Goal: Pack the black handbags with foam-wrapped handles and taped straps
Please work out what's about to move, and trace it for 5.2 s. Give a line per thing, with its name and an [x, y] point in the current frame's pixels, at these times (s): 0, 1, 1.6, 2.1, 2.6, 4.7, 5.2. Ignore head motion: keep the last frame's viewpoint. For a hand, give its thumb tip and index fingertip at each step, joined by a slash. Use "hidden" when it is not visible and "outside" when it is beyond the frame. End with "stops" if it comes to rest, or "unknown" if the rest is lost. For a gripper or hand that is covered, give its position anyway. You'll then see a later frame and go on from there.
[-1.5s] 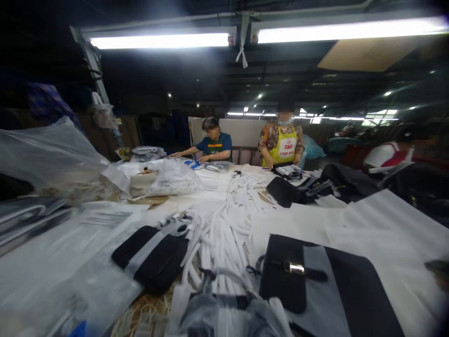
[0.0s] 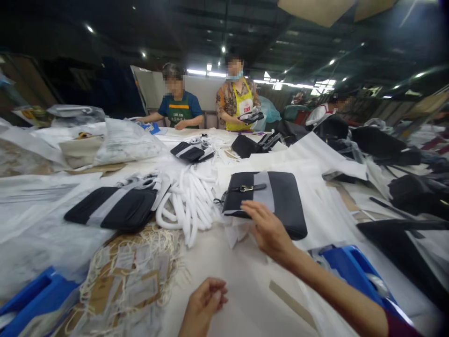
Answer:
black handbag with foam-wrapped handles: [265, 201] [270, 191] [284, 224] outside [241, 332] outside outside
right hand: [254, 230]/[238, 213] [257, 199]/[249, 193] [394, 302]/[365, 262] outside [280, 329]/[282, 336] outside outside

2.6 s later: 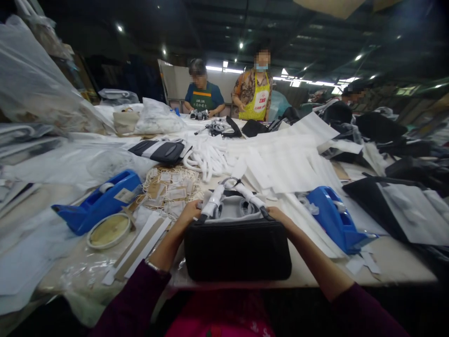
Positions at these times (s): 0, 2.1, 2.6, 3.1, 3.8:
black handbag with foam-wrapped handles: [237, 239] [242, 233] [273, 225] [276, 230] [289, 231]
right hand: [262, 215]/[263, 219] [290, 230]/[287, 231] [287, 244]/[279, 241] [283, 241]/[278, 241] [273, 220]/[267, 219]

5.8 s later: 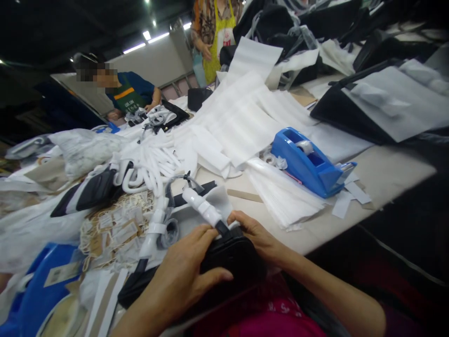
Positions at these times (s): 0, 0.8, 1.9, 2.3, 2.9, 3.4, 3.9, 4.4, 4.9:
black handbag with foam-wrapped handles: [196, 262] [193, 271] [182, 278] [181, 276] [198, 264] [198, 262] [199, 263] [195, 268] [189, 250]
left hand: [227, 267]/[219, 243] [229, 224]/[224, 231] [114, 322]/[144, 271] [133, 303]/[145, 270] [155, 270]/[162, 265] [182, 264]/[193, 239] [187, 260]/[197, 235] [175, 238]/[174, 229] [184, 250]/[193, 237]

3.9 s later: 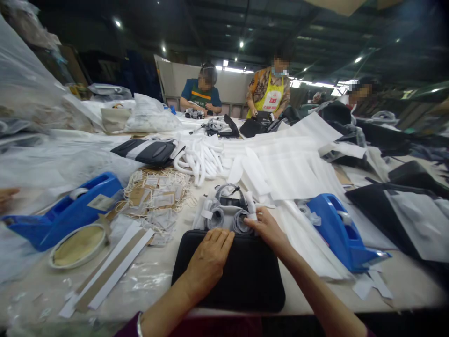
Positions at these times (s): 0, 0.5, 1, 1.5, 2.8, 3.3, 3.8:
black handbag with foam-wrapped handles: [230, 260] [226, 262] [226, 244] [218, 231] [238, 251] [234, 243] [235, 264]
white foam strip: hidden hidden hidden [198, 177] [281, 245] [284, 248] [274, 236]
left hand: [219, 251]/[236, 235] [219, 227]/[221, 219] [226, 241]/[234, 234] [232, 233]/[233, 234] [232, 262]/[238, 247] [232, 268]/[236, 244] [236, 260]/[240, 243]
right hand: [247, 217]/[251, 211] [236, 229]/[226, 222] [236, 229]/[227, 223] [200, 171]/[199, 168] [276, 252]/[274, 255] [294, 257]/[282, 248] [272, 251]/[265, 237]

